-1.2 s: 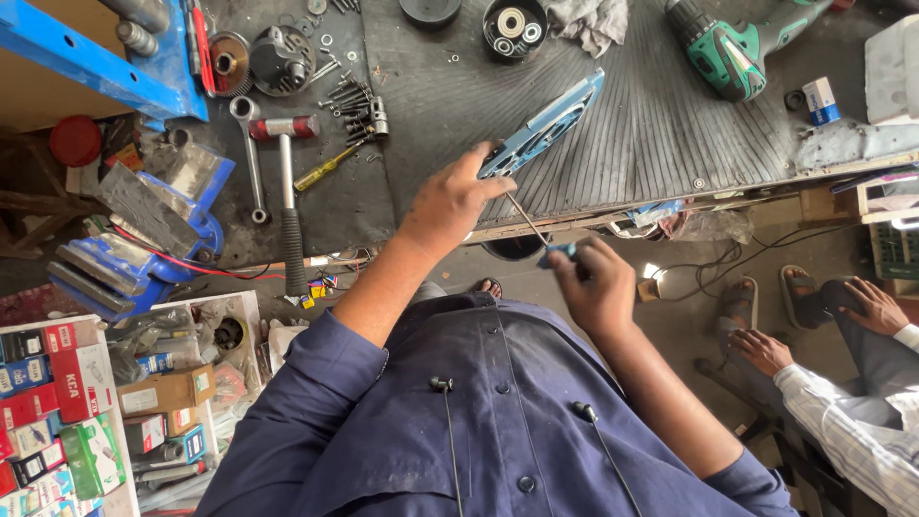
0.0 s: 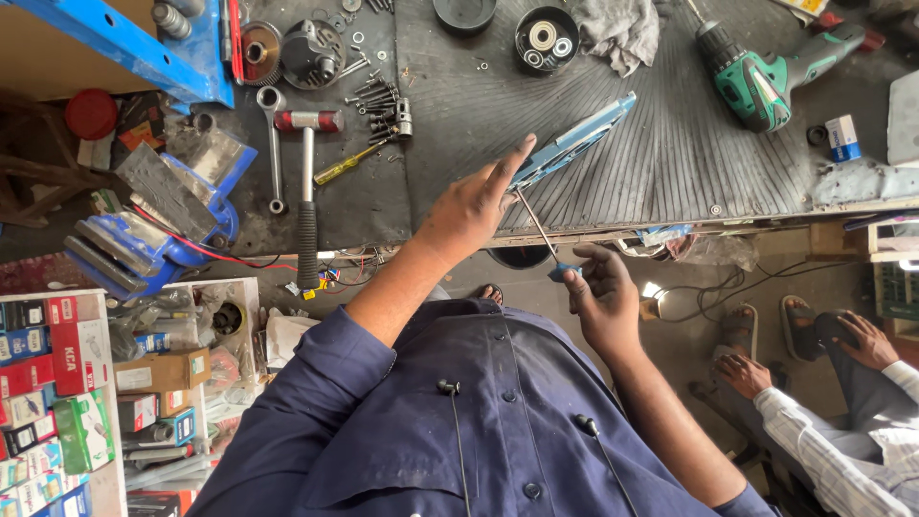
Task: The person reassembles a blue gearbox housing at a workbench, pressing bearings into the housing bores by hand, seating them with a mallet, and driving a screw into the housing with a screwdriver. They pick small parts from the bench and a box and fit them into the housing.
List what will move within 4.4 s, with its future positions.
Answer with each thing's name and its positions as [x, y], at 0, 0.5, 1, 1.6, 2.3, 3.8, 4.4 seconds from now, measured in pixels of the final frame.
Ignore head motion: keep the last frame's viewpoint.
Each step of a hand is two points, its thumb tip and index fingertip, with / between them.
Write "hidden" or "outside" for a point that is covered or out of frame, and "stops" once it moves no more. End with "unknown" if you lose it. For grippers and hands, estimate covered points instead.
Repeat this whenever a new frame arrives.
blue gearbox housing plate: [567, 145] [566, 144] [578, 151] [566, 142] [556, 132] [570, 104] [555, 142]
blue-handled screwdriver: [554, 256] [564, 248] [577, 249] [565, 242] [560, 232] [625, 177] [575, 235]
left hand: [513, 199]/[527, 137] [514, 196]/[525, 150] [515, 211]/[526, 165] [513, 205]/[516, 158] [507, 200]/[513, 143] [555, 154]/[546, 91] [525, 196]/[520, 154]
right hand: [567, 273]/[577, 254] [580, 260]/[569, 253] [611, 264]/[581, 253] [581, 255]/[586, 229] [574, 248]/[564, 238] [643, 201]/[655, 196] [589, 257]/[594, 258]

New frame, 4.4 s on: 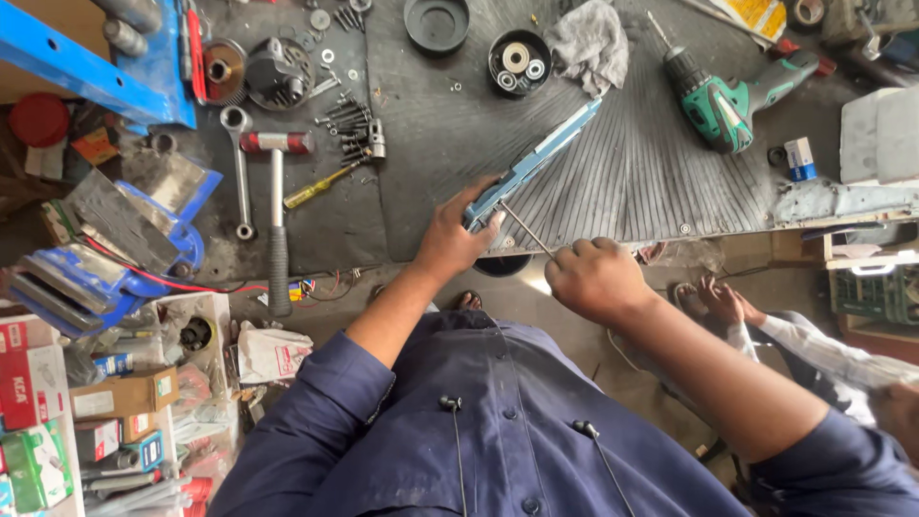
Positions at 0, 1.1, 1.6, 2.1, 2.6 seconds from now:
blue gearbox housing plate: [530, 164] [530, 170] [530, 171] [512, 147] [495, 141]
blue-handled screwdriver: [551, 254] [530, 268] [524, 255] [512, 234] [481, 184]
left hand: [502, 217]/[495, 175] [497, 226]/[481, 180] [485, 215]/[460, 171] [467, 192]/[432, 144] [436, 184]/[407, 138]
right hand: [565, 276]/[570, 277] [529, 298]/[529, 288] [534, 290]/[511, 264] [510, 267]/[508, 248] [502, 198]/[481, 183]

